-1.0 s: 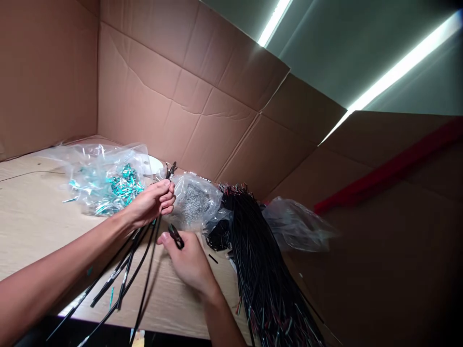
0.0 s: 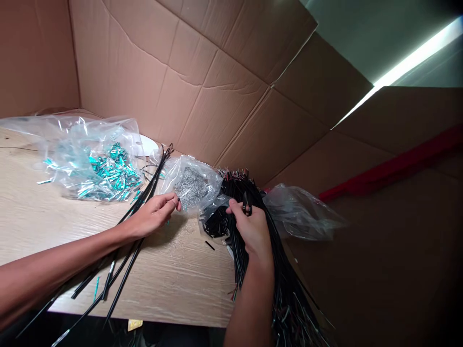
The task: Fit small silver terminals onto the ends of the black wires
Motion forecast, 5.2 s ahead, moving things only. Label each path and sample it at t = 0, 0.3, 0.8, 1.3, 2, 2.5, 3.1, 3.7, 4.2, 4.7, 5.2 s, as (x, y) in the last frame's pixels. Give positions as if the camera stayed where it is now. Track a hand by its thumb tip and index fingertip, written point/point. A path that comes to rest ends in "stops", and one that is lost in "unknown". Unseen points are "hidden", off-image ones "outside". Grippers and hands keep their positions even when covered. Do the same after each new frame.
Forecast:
small black thread snips: (246, 205) (221, 198) (199, 198) (187, 204) (205, 194) (200, 194) (206, 196) (210, 194) (200, 200) (199, 195) (198, 191)
left hand: (180, 199)/(180, 211) (180, 198)/(179, 209) (179, 197)/(179, 207) (181, 194)/(173, 203) (182, 197)/(181, 208) (180, 203)/(174, 209) (180, 207)/(174, 214) (181, 200)/(179, 209) (185, 199)/(182, 212) (180, 192)/(179, 203) (187, 187)/(185, 196)
right hand: (230, 199)/(228, 210) (208, 197)/(208, 197) (188, 189)/(185, 185) (185, 195)/(181, 189) (186, 189)/(186, 191) (186, 192)/(187, 194) (191, 195)/(191, 193) (195, 188)/(191, 191) (189, 192)/(187, 195) unknown

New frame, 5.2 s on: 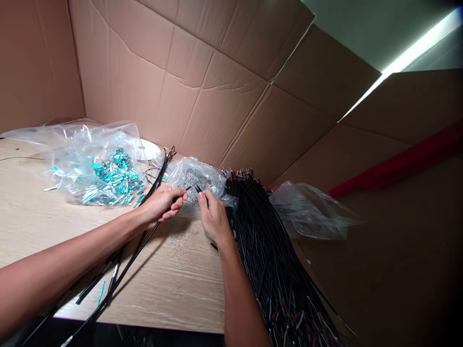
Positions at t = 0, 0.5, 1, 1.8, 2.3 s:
small black thread snips: (200, 192) (200, 201) stops
left hand: (188, 189)/(187, 198) (189, 193)/(185, 205) (189, 195)/(187, 207) (179, 204)/(178, 207) (181, 192)/(180, 203)
right hand: (201, 193)/(199, 204) (192, 196)/(188, 204) unknown

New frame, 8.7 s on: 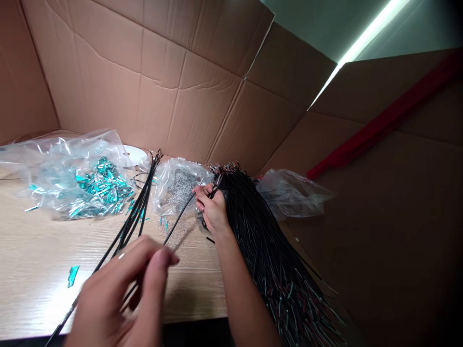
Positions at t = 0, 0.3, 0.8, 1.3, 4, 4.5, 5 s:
small black thread snips: (215, 189) (216, 188) (215, 190) hidden (201, 192) stops
single black wire: (156, 258) (143, 273) (155, 262) (152, 258) (152, 260) (151, 260) (152, 253)
left hand: (164, 265)/(168, 256) (189, 209)/(188, 207) (194, 202)/(191, 214) (188, 194)/(188, 200) unknown

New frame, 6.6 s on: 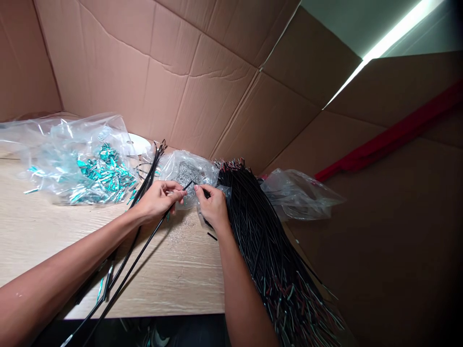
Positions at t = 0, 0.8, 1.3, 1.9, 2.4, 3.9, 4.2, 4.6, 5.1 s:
small black thread snips: (205, 192) (197, 191) (199, 193) (196, 190) (197, 191) (189, 188) stops
single black wire: (139, 256) (132, 256) (139, 252) (131, 255) (129, 259) (147, 234) (146, 236) stops
left hand: (189, 192)/(184, 199) (185, 187)/(183, 196) (184, 186)/(185, 196) (185, 183)/(184, 195) (185, 184)/(185, 194) (193, 180)/(180, 196) stops
right hand: (196, 186)/(194, 195) (190, 188)/(188, 195) (191, 186)/(187, 195) (189, 188)/(190, 198) (190, 188)/(187, 195) (208, 181)/(209, 177) (211, 180)/(212, 172) (210, 180)/(210, 180) (209, 182)/(209, 180)

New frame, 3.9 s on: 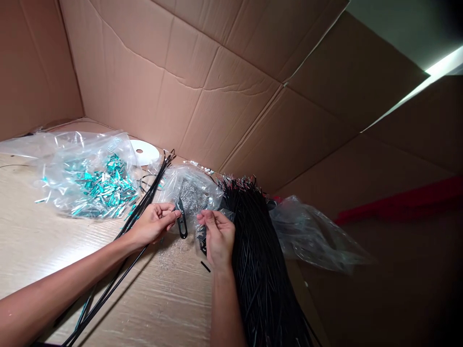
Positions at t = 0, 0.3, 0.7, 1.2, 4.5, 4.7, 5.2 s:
small black thread snips: (182, 219) (182, 217) (182, 219) (182, 219) (179, 215) (180, 208) (205, 199)
single black wire: (127, 270) (125, 271) (125, 273) (124, 273) (114, 277) (118, 279) (123, 272)
left hand: (186, 211)/(171, 224) (185, 210)/(171, 222) (186, 212)/(172, 224) (186, 211)/(172, 224) (183, 204)/(173, 218) (182, 206)/(175, 218) (180, 203)/(183, 214)
right hand: (203, 213)/(205, 207) (206, 213)/(209, 202) (204, 214)/(205, 212) (202, 216)/(203, 212) (201, 217)/(207, 209) (179, 213)/(180, 208) (198, 198)/(197, 202)

